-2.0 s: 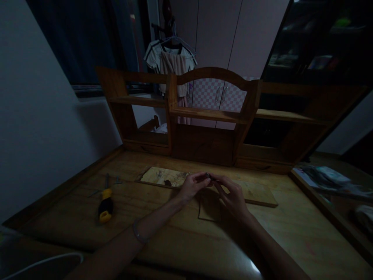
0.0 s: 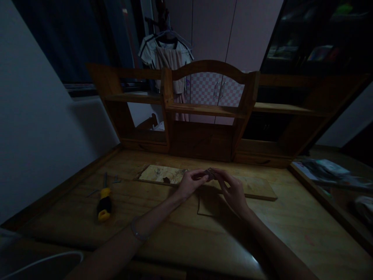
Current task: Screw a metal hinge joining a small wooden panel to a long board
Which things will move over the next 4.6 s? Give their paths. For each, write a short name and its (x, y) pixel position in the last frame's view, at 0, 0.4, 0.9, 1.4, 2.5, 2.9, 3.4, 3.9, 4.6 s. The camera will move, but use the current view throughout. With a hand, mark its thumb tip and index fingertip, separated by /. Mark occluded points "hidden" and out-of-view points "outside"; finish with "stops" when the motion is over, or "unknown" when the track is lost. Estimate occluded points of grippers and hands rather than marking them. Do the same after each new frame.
small metal hinge: (210, 173) (211, 176) (210, 175) (211, 175) (211, 188) (208, 187) stops
left hand: (210, 177)/(210, 173) (211, 178)/(209, 175) (210, 177)/(207, 175) (208, 175)/(206, 173) (203, 175)/(204, 174) (206, 182)/(206, 179) (201, 175)/(203, 177) (191, 167)/(194, 167) (116, 182)/(117, 179)
right hand: (217, 178)/(212, 171) (214, 178)/(207, 177) (213, 178)/(208, 178) (214, 176)/(213, 179) (213, 184)/(213, 185) (213, 183)/(211, 185) (211, 189)/(207, 188) stops

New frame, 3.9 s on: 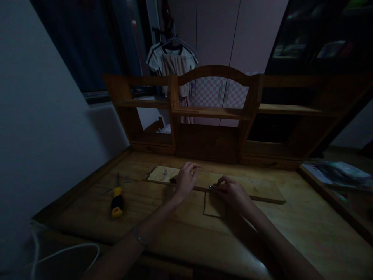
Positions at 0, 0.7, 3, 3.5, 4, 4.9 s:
yellow and black screwdriver: (118, 199) (118, 199) hidden (169, 131) (188, 140) (220, 156)
left hand: (197, 168)/(199, 168) (127, 182)/(128, 179) (209, 188)/(211, 185) unknown

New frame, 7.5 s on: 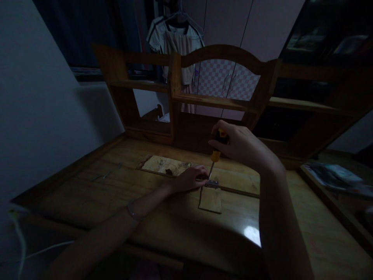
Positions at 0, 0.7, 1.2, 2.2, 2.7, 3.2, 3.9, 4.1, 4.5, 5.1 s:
right hand: (213, 142)/(215, 135) (215, 140)/(214, 136) (216, 141)/(215, 137) (218, 142)/(216, 132) (214, 141)/(214, 138) (220, 141)/(215, 130) (221, 136)/(219, 127) (217, 134)/(220, 129) (222, 131)/(218, 132) (221, 132)/(226, 131)

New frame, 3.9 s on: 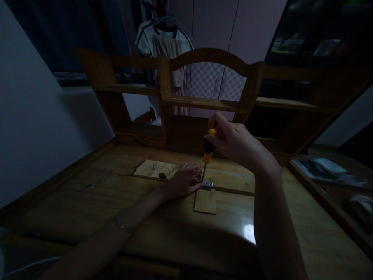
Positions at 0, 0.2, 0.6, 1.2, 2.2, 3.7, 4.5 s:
left hand: (203, 185)/(200, 181) (203, 186)/(201, 181) (198, 180)/(199, 182) (196, 180)/(201, 181) (196, 179)/(201, 181) (195, 181)/(198, 185) (196, 186)/(202, 189)
right hand: (210, 137)/(208, 129) (206, 135)/(209, 131) (210, 132)/(207, 133) (210, 134)/(214, 132) (213, 135)/(210, 133) (203, 135)/(214, 141) (211, 139)/(211, 130)

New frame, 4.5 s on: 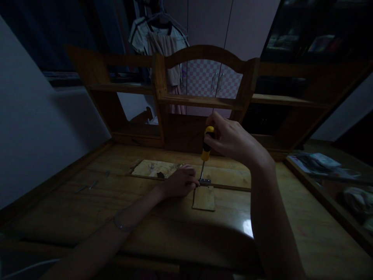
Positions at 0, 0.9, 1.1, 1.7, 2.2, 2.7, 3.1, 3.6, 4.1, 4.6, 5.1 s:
left hand: (195, 184)/(201, 187) (193, 181)/(199, 185) (193, 181)/(200, 184) (196, 180)/(202, 182) (202, 185)/(199, 182) (202, 183)/(198, 181) stops
right hand: (208, 137)/(207, 127) (211, 136)/(202, 129) (214, 137)/(201, 128) (215, 137)/(201, 129) (214, 137)/(201, 129) (216, 137)/(202, 124) (212, 136)/(206, 130) (211, 134)/(202, 129) stops

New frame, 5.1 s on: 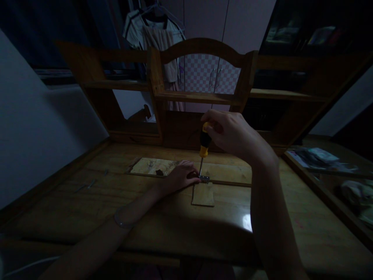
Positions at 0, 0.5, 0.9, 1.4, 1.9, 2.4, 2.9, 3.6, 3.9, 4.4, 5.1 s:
left hand: (201, 181)/(198, 175) (201, 181)/(198, 176) (201, 180)/(197, 175) (197, 181)/(198, 176) (199, 181)/(198, 176) (202, 182)/(199, 174) (203, 180)/(204, 168) (203, 180)/(203, 173) (203, 180)/(204, 171) (203, 181)/(205, 169) (203, 179)/(201, 168)

